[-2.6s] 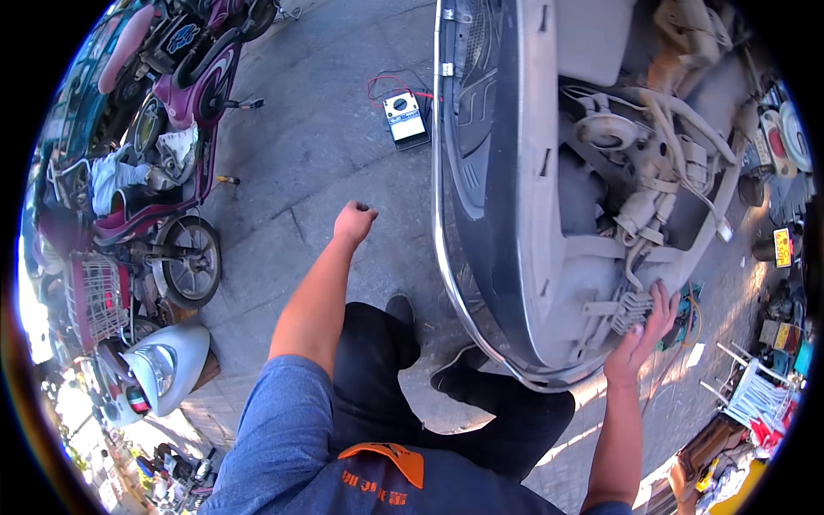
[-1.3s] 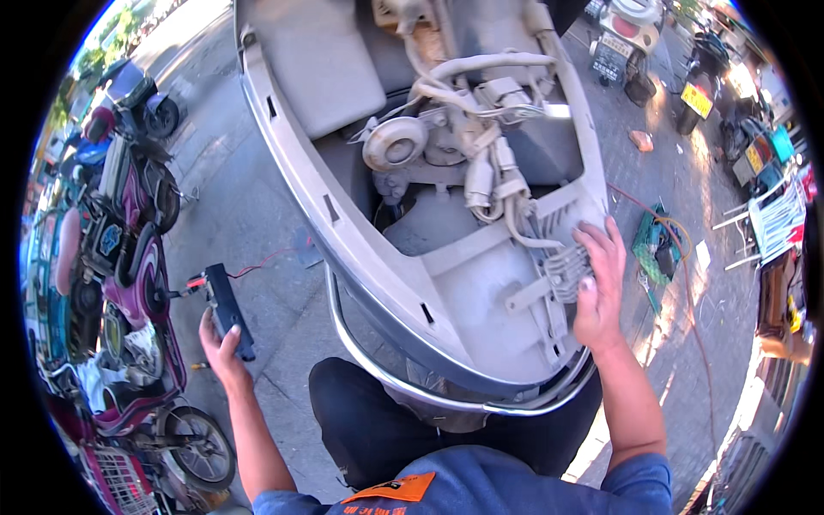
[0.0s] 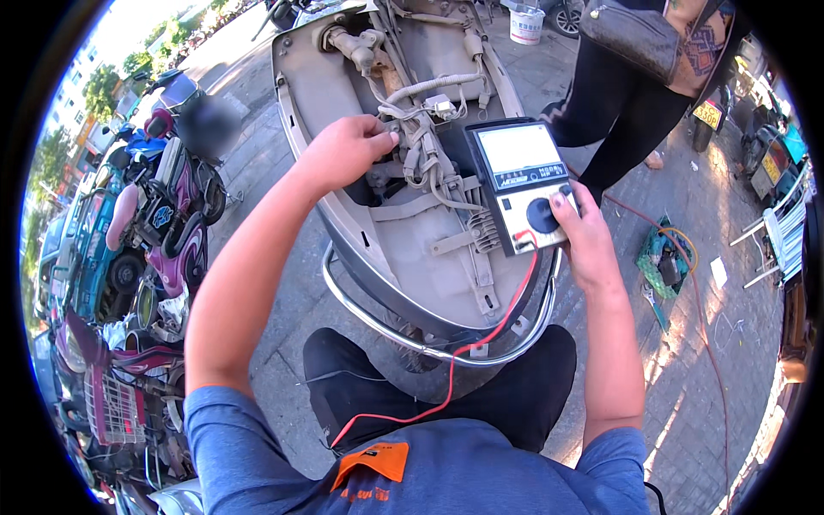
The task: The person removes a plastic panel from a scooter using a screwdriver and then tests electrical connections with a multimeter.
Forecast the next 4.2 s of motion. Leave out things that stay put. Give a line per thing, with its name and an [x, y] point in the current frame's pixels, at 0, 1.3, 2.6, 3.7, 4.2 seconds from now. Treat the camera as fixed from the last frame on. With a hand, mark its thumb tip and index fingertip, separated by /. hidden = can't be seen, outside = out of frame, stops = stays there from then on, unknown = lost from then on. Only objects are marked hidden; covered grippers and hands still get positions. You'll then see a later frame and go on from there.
red test probe with lead: [344, 431] [361, 400] [371, 377] [375, 401] [398, 387]
dusty wiring harness connector: [413, 164] [429, 158] [433, 157] hidden hidden
left hand: [399, 145]/[388, 149] [434, 175]/[435, 144] [430, 178]/[443, 142] [432, 174]/[418, 138] [435, 172]/[420, 136]
right hand: [556, 198]/[552, 186] [552, 191]/[561, 176] [433, 319]/[432, 308] [415, 396]/[426, 373] [414, 369]/[430, 362]

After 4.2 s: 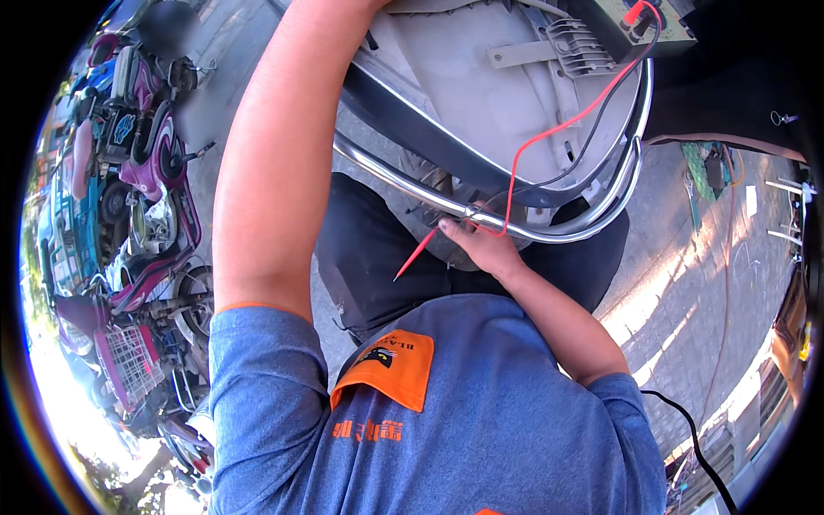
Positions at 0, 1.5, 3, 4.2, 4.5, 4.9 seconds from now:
red test probe with lead: [417, 252] [472, 240] outside outside outside outside
black test probe with lead: hidden [476, 254] outside stops
left hand: outside [501, 259]/[523, 225] outside outside outside outside
right hand: [438, 229]/[457, 217] [443, 275]/[444, 169] outside outside outside outside

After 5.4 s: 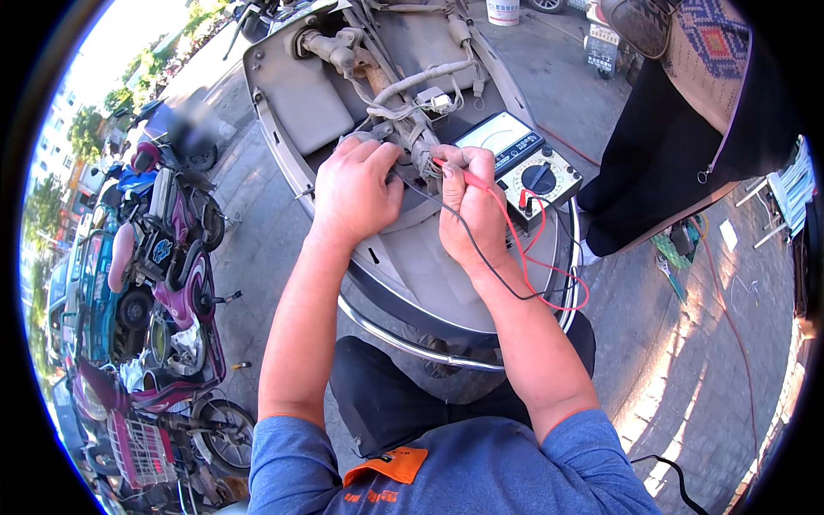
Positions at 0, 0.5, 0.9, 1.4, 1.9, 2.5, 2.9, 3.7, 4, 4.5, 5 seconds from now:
red test probe with lead: [466, 176] [462, 181] [457, 185] stops
black test probe with lead: [382, 167] [349, 133] [363, 130] [353, 136] [347, 136] [348, 135] [354, 131] [347, 129] [344, 126] [346, 126] [457, 195]
left hand: [395, 177]/[396, 153] [311, 96]/[320, 70] [343, 112]/[341, 107] [363, 127]/[356, 117] [364, 128]/[355, 119] [369, 126]/[361, 117] [368, 128]/[357, 125] [362, 124]/[352, 125] [362, 122]/[351, 125] [361, 123]/[351, 125] [367, 132]/[367, 121]
right hand: [443, 164]/[453, 160] [436, 170]/[448, 162] [431, 172]/[449, 167] [429, 176]/[447, 169] stops

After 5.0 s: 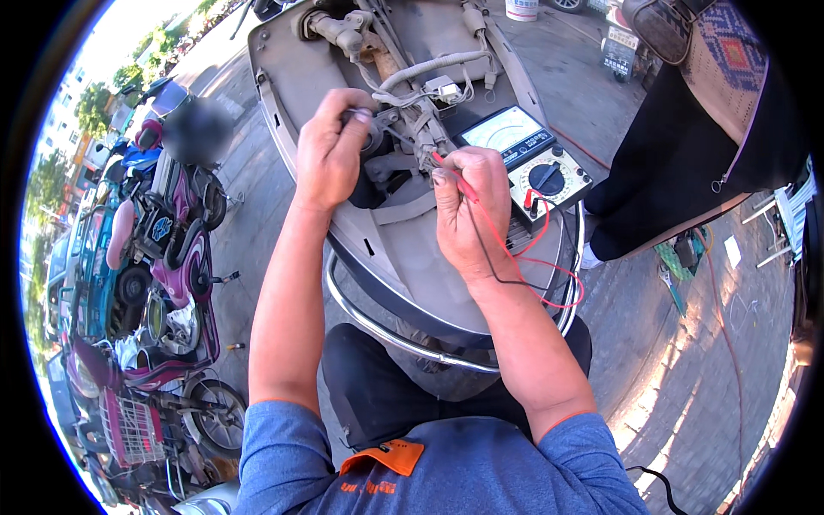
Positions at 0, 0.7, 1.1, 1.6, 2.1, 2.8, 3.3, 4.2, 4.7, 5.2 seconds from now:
red test probe with lead: [458, 182] [473, 192] [466, 183] [419, 209] [429, 197] [434, 195] [398, 217] [429, 204] [403, 218] [402, 218]
black test probe with lead: [461, 188] [469, 179] [448, 168] [418, 173] [421, 173] [425, 171] [405, 160] [419, 168] stops
dusty wiring harness connector: [426, 153] [429, 145] stops
left hand: [370, 117]/[372, 106] [422, 161]/[433, 122] [421, 156]/[438, 114] [420, 154]/[440, 117] [416, 154]/[435, 119] [417, 163]/[418, 131] [415, 161]/[411, 133] [422, 157]/[435, 116] [416, 156]/[420, 125] [415, 157]/[411, 129]
right hand: [430, 172]/[452, 156] [454, 181]/[463, 181] [442, 181]/[446, 155] [414, 210]/[412, 194] [427, 205]/[432, 154] [430, 203]/[439, 154] [419, 217]/[412, 170] [429, 209]/[447, 148] [425, 219]/[430, 162] [421, 222]/[429, 166]

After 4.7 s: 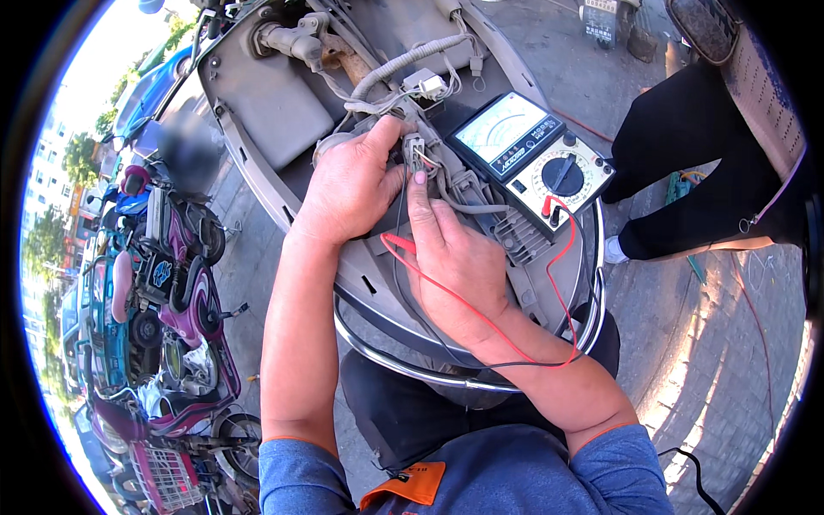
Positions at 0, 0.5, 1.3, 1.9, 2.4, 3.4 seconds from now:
red test probe with lead: [402, 243] [401, 242] [436, 170] [479, 184] [468, 176] [456, 180]
black test probe with lead: [404, 183] [406, 179] [411, 176] [422, 181] [422, 176] [280, 129]
left hand: [406, 168]/[405, 131] [405, 169]/[395, 137] [414, 172]/[405, 136] [418, 172]/[407, 134] [414, 173]/[409, 131] [287, 109]/[310, 100]
right hand: [427, 239]/[422, 175] [423, 243]/[422, 178] [434, 172]/[444, 163] [449, 173]/[457, 174] [432, 169]/[445, 167] [415, 165]/[434, 160]

